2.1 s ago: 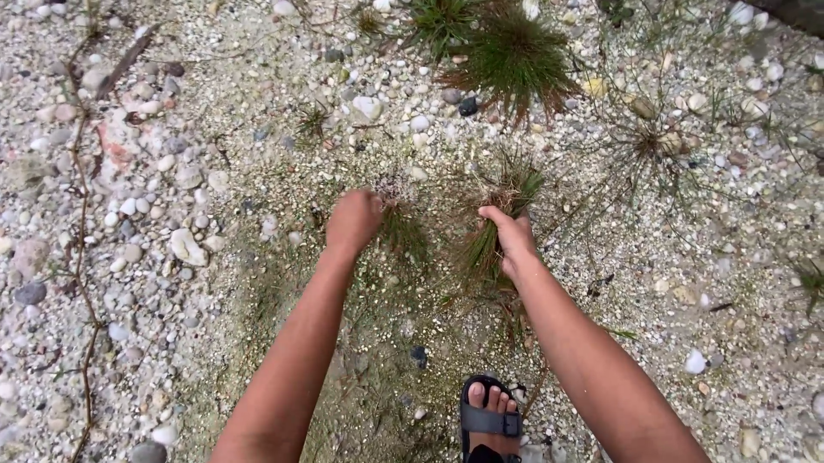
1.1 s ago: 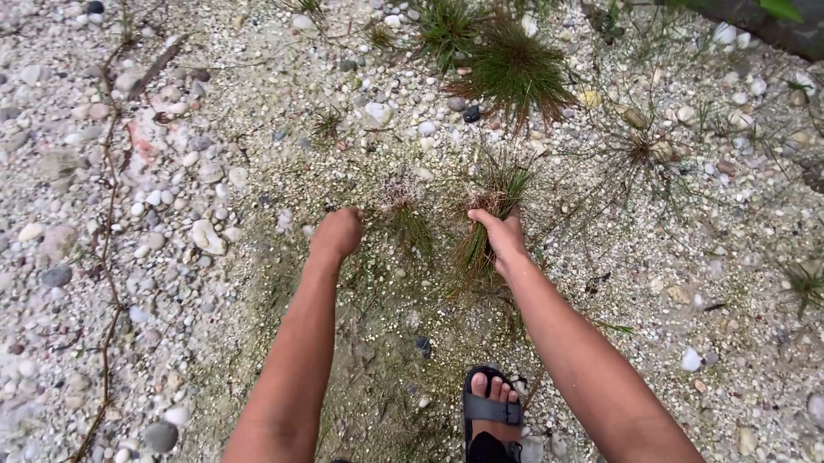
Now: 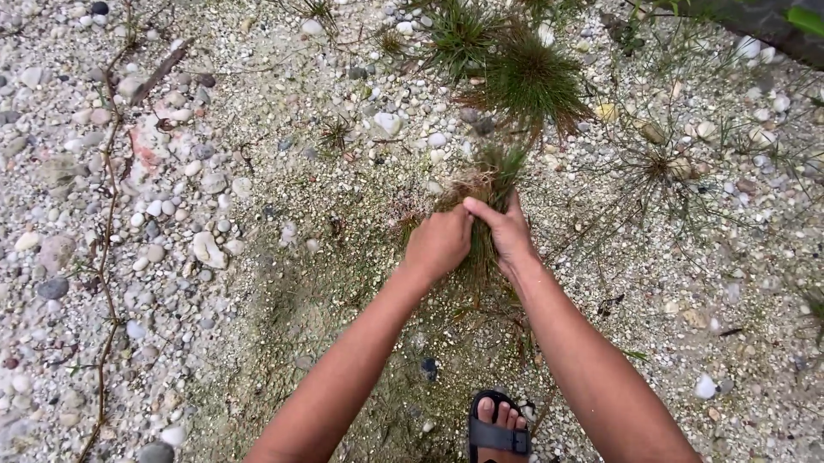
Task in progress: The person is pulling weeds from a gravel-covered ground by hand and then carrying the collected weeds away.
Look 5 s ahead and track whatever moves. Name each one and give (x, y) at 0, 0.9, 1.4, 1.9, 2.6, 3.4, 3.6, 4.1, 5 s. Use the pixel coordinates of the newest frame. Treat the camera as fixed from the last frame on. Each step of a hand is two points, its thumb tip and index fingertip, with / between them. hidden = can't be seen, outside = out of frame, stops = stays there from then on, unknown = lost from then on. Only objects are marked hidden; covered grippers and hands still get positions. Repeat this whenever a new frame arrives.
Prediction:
bundle of grassy weeds: (484, 203) (505, 223) (512, 235) (487, 227) (499, 235) (493, 224) (496, 200) (504, 219) (517, 226)
small green grass tuft: (409, 229) (414, 245) (419, 247) (414, 249) (361, 197) (387, 205) (419, 198) hidden hidden
left hand: (470, 224)/(470, 231) (395, 237)/(387, 237) (399, 251)/(396, 253) (386, 241)/(389, 237) (351, 221)/(352, 226) (361, 212)/(373, 216) (390, 207)/(406, 217) (402, 228)/(402, 231) (408, 253)/(408, 262)
right hand: (458, 201)/(501, 182) (489, 219)/(529, 215) (498, 242)/(522, 227) (472, 231)/(504, 217) (480, 229)/(524, 223) (472, 223)/(521, 214) (473, 205)/(500, 182) (481, 218)/(510, 203) (496, 232)/(542, 218)

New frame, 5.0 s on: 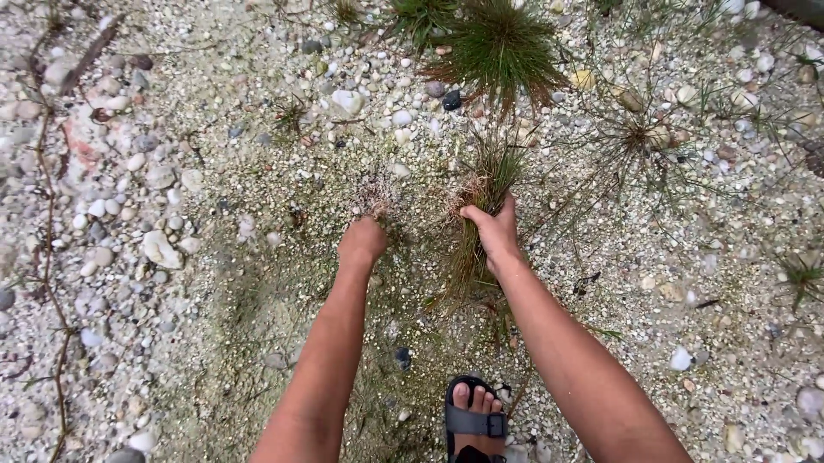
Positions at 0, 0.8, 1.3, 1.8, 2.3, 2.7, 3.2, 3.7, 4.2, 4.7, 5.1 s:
bundle of grassy weeds: (482, 206) (402, 215) (440, 182) (441, 187) stops
left hand: (377, 237)/(378, 246) (385, 277)/(375, 235) (305, 196)/(303, 179) (317, 201)/(311, 201) (277, 176)/(276, 178) (308, 187)/(306, 184) (309, 203)/(308, 199) (312, 207)/(312, 206) (298, 219)/(302, 220) (287, 246)/(295, 220) (297, 240)/(301, 240)
right hand: (459, 213)/(509, 195) (348, 232)/(396, 209) (414, 209)/(459, 171) (424, 215)/(458, 177) (424, 213)/(457, 175) (418, 212)/(456, 176) (420, 213)/(455, 177) stops

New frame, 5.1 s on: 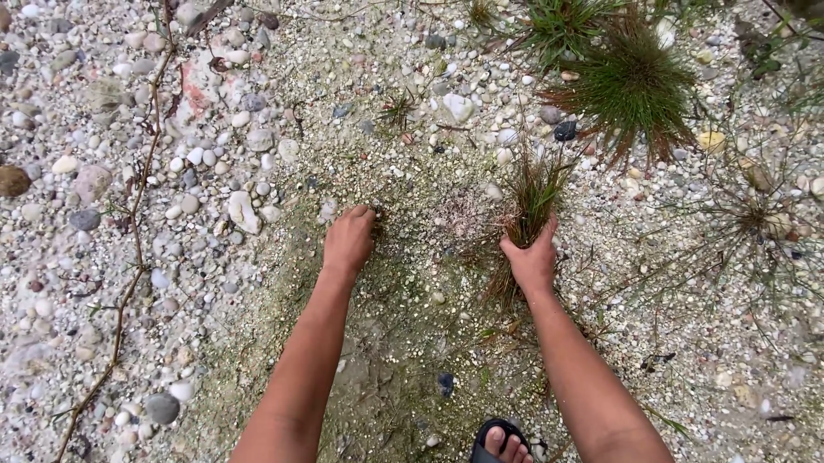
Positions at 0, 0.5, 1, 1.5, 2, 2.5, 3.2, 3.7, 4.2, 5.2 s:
bundle of grassy weeds: (528, 219) (524, 218) (530, 231) (525, 233) (530, 236) (496, 245) (510, 231) (511, 229) (505, 233) (419, 221)
left hand: (365, 228)/(368, 228) (369, 226)/(362, 232) (361, 229)/(358, 234) (372, 227)/(397, 207) (370, 229)/(366, 228) (406, 236)/(408, 231) (427, 229)/(440, 223) (393, 209)/(388, 205) (416, 219)/(423, 223) (432, 234)/(413, 225)
right hand: (501, 243)/(547, 217) (503, 242)/(549, 212) (502, 255)/(553, 222) (495, 262)/(551, 227) (502, 258)/(555, 230) (463, 252)/(519, 245) (482, 236)/(536, 227) (482, 239)/(535, 230) (479, 244)/(525, 230) (402, 263)/(431, 220)

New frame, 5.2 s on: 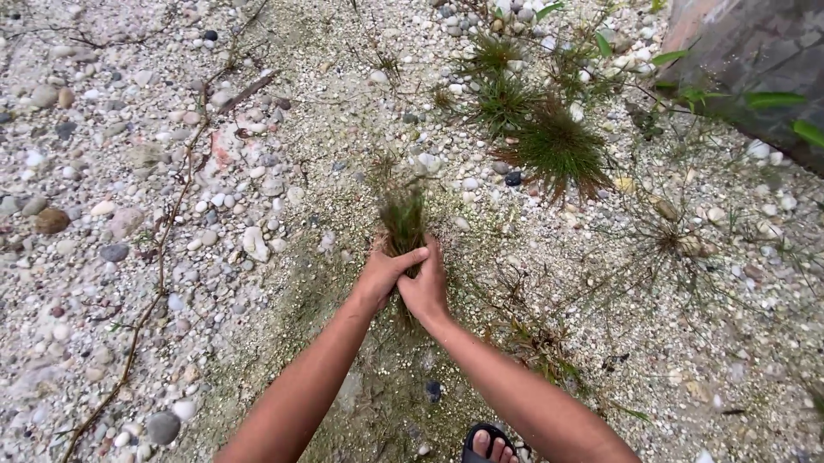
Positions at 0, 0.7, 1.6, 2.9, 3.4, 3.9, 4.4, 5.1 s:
bundle of grassy weeds: (404, 234) (387, 190) hidden hidden hidden hidden hidden hidden
left hand: (415, 237)/(400, 240) (421, 223)/(388, 193) unknown
right hand: (391, 269)/(413, 235) (373, 173)/(396, 190) unknown

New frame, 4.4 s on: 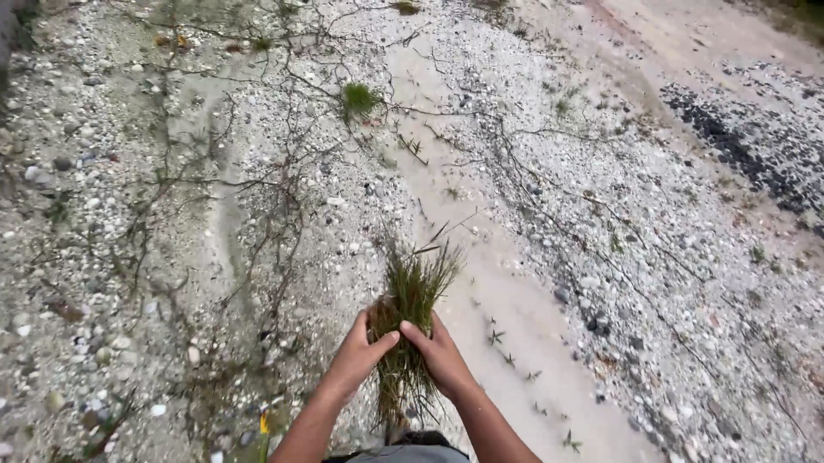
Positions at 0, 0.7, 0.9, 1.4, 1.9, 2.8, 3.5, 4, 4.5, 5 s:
bundle of grassy weeds: (404, 324) (336, 163) (348, 129) (368, 60) (323, 36) outside outside outside outside outside
left hand: (397, 330)/(364, 308) (327, 135)/(299, 135) (336, 87)/(330, 83) (357, 16)/(353, 17) outside/(300, 1) outside outside outside outside outside
right hand: (401, 322)/(421, 303) (334, 113)/(355, 120) (339, 86)/(344, 86) (365, 11)/(367, 16) outside outside outside outside outside outside

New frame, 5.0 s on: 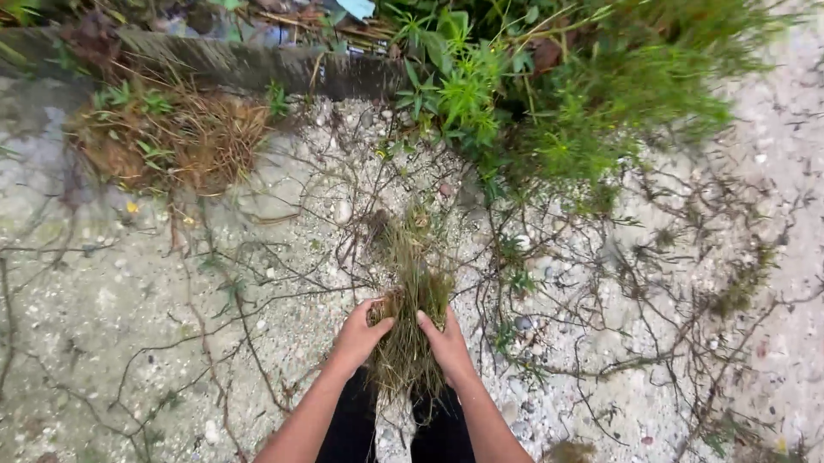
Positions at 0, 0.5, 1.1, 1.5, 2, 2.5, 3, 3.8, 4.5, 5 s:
bundle of grassy weeds: (408, 322) (416, 245) (414, 237) (414, 237) hidden hidden hidden hidden hidden hidden
left hand: (393, 319)/(372, 298) (404, 244)/(395, 238) (402, 246)/(394, 246) (396, 277)/(396, 289) outside outside outside unknown
right hand: (418, 313)/(447, 301) (415, 236)/(435, 238) (473, 227)/(472, 239) (474, 229)/(483, 203) outside/(203, 390) outside outside unknown

